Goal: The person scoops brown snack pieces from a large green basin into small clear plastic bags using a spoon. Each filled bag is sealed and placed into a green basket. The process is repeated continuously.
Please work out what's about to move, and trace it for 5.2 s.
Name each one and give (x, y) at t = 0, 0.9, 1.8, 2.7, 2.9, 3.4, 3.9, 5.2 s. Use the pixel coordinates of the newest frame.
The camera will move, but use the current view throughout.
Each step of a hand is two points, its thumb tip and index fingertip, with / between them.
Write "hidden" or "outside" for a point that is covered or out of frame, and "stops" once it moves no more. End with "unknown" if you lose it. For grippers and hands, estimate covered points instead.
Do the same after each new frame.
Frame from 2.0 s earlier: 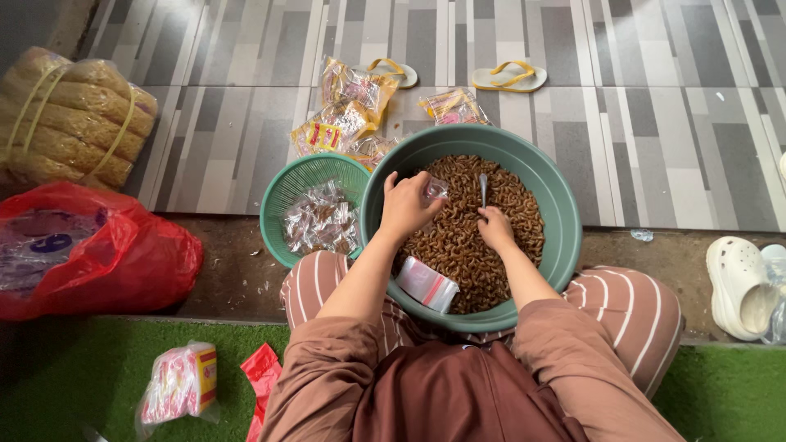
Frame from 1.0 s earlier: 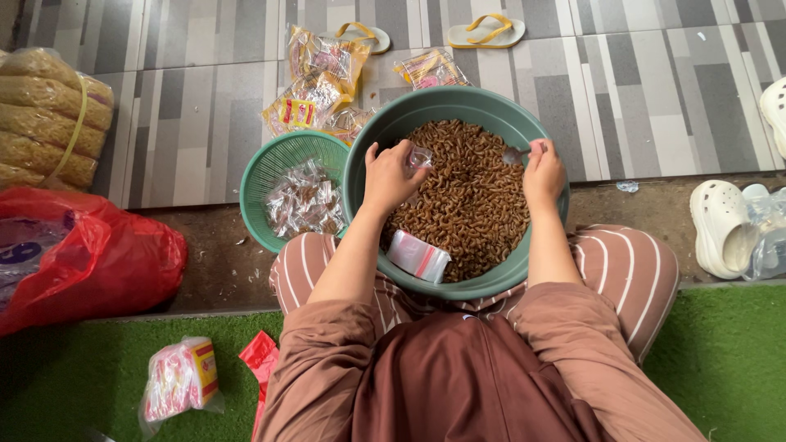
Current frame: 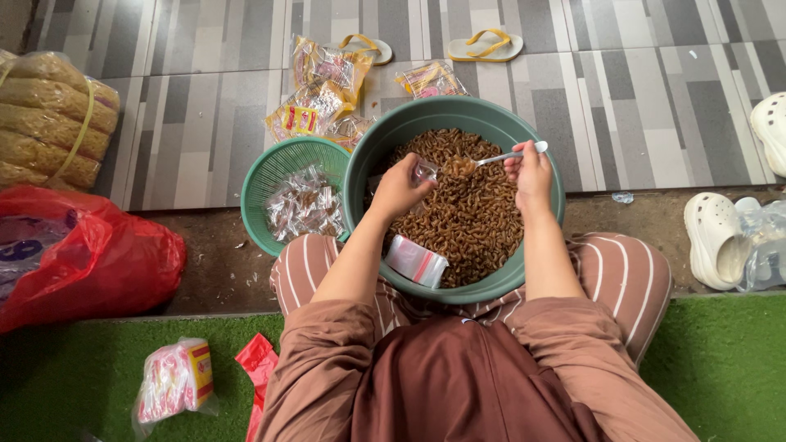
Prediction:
metal spoon: (494, 160) (488, 159) hidden hidden hidden hidden hidden (485, 194)
small clear zip bag: (424, 176) (441, 177) (400, 169) (434, 170) (450, 177) (451, 183) (425, 158) (417, 150)
left hand: (434, 185)/(418, 171) (450, 194)/(440, 164) (378, 148)/(427, 131) (430, 155)/(427, 129) (442, 167)/(444, 169) (443, 171)/(442, 173) (412, 145)/(412, 151) (400, 141)/(412, 141)
right hand: (531, 144)/(516, 151) (515, 140)/(503, 151) (508, 192)/(512, 200) (437, 178)/(438, 166) (461, 166)/(456, 165) (466, 171)/(465, 165) (520, 191)/(531, 166) (506, 177)/(496, 185)

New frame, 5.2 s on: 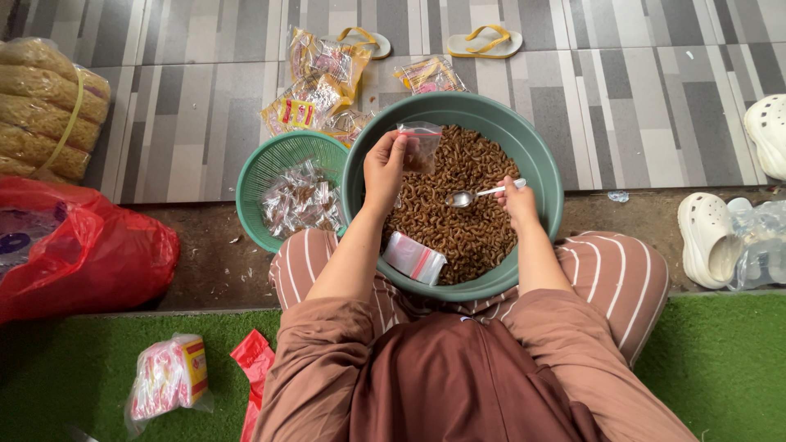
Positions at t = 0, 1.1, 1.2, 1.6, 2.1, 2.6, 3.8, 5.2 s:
metal spoon: (484, 193) (513, 139) (525, 130) (483, 199) (485, 228) stops
small clear zip bag: (419, 147) (446, 168) (441, 163) (425, 145) (445, 166) (452, 173) (435, 170) hidden
left hand: (403, 138)/(414, 138) (432, 156)/(443, 149) (425, 149)/(441, 141) (405, 138)/(413, 138) (433, 154)/(435, 158) (439, 159)/(440, 164) (427, 155)/(428, 156) (344, 128)/(341, 120)
right hand: (506, 176)/(496, 184) (542, 138)/(528, 142) (547, 128)/(538, 130) (491, 191)/(487, 192) (471, 165)/(466, 152) (470, 164)/(478, 157) (453, 178)/(458, 176) (420, 259)/(430, 247)

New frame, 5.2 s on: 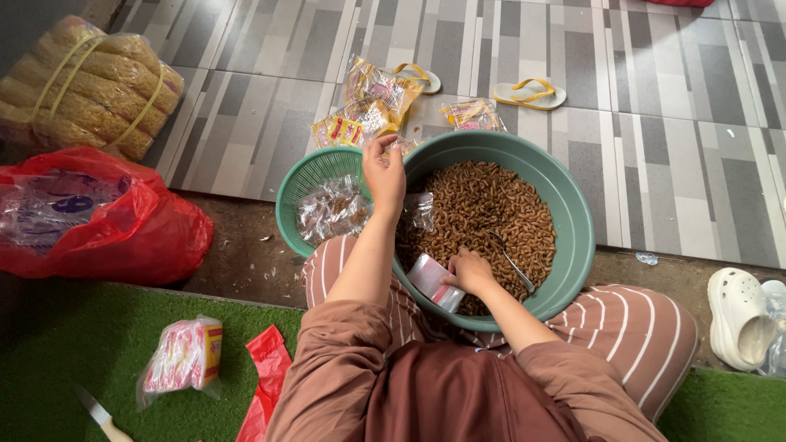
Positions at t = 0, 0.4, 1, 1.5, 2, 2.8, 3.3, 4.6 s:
small clear zip bag: hidden (440, 258) (465, 218) (470, 201) (476, 203) (485, 205) (488, 210) (464, 196)
left hand: (396, 147)/(394, 140) (414, 152)/(412, 145) (467, 225)/(472, 211) (461, 200)/(458, 171) (482, 213)/(472, 201) (477, 208)/(474, 214) (483, 212)/(482, 210) (471, 207)/(464, 188)
right hand: (444, 283)/(454, 273) (454, 264)/(451, 261) (480, 214)/(479, 203) (479, 215)/(481, 219) (479, 220)/(479, 218) (476, 217)/(480, 224) (498, 207)/(501, 209) (514, 265)/(528, 266)

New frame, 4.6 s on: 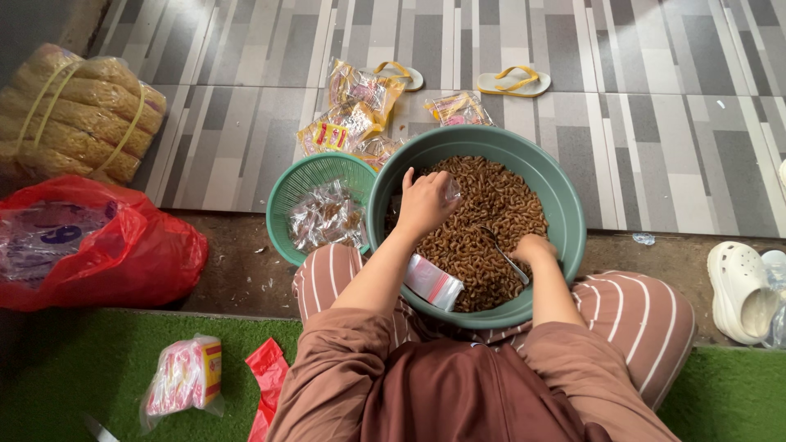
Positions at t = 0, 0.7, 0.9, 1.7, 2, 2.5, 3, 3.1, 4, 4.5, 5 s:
metal spoon: (505, 254) (506, 257) (501, 251) (501, 234) (506, 221) (510, 218) (502, 214) (501, 213) (502, 204) (524, 205) (514, 243)
small clear zip bag: (450, 192) (450, 192) (448, 190) (450, 190) (450, 193) (464, 215) (473, 214) (473, 213) (465, 208) (422, 187) (423, 189)
left hand: (458, 202)/(449, 183) (457, 200)/(447, 181) (456, 198)/(446, 179) (459, 200)/(447, 179) (457, 204)/(449, 179) (464, 231)/(464, 204) (472, 230)/(471, 201) (472, 229)/(471, 202) (477, 224)/(471, 192) (403, 162)/(427, 126) (408, 164)/(439, 130)
right hand: (509, 255)/(523, 255) (504, 251)/(516, 252) (506, 261)/(515, 259) (515, 242)/(501, 235) (521, 230)/(509, 223) (531, 225)/(521, 217) (519, 216)/(509, 214) (520, 216)/(511, 212) (529, 214)/(518, 205) (550, 220)/(539, 211) (532, 245)/(532, 253)

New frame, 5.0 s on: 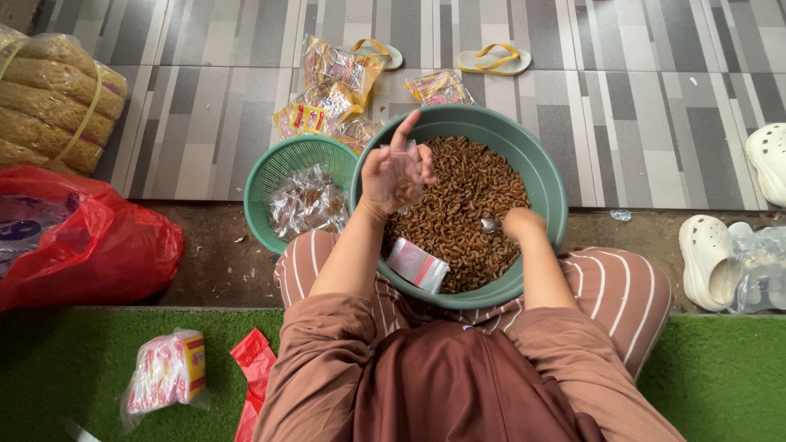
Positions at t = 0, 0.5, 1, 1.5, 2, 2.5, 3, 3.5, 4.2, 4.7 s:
small clear zip bag: (404, 173) (448, 179) (464, 182) (459, 186) (457, 186) (453, 193) (447, 182) (425, 164) hidden hidden
left hand: (388, 147)/(419, 111) (461, 192)/(448, 141) (461, 204)/(469, 183) (451, 177)/(454, 179) (453, 171)/(453, 171) (457, 182)/(456, 185) (440, 165)/(442, 168) (404, 146)/(407, 150) (321, 125)/(319, 121) (407, 164)/(400, 150)
right hand: (514, 227)/(514, 235) (459, 187)/(459, 167) (485, 172)/(483, 170) (478, 182)/(476, 177) (474, 181)/(478, 164) (464, 187)/(469, 185) (467, 185)/(472, 183) (455, 192)/(461, 190) (428, 267)/(437, 251) (435, 233)/(430, 228)

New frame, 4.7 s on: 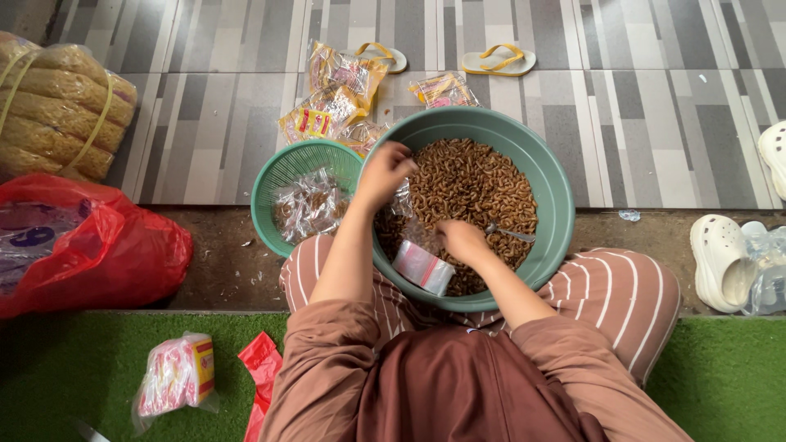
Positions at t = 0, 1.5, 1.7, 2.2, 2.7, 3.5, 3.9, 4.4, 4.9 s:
metal spoon: (510, 232) (510, 232) (510, 232) (510, 232) (510, 232) (510, 232) (494, 234) (497, 213) (500, 191)
small clear zip bag: (421, 235) (463, 186) (456, 192) (458, 182) (461, 169) (442, 176) (421, 174) stops
left hand: (411, 167)/(404, 153) (456, 192)/(452, 201) (456, 192)/(453, 195) (456, 186)/(449, 194) (468, 201)/(464, 199) (457, 188)/(448, 165) (437, 164)/(428, 143) (434, 159)/(423, 139) (437, 167)/(424, 139)
right hand: (440, 236)/(435, 231) (456, 199)/(458, 201) (460, 196)/(461, 198) (474, 189)/(468, 188) (476, 192)/(467, 175) (477, 184)/(475, 182) (486, 236)/(498, 212) (493, 222)/(494, 221) (515, 179)/(514, 182)

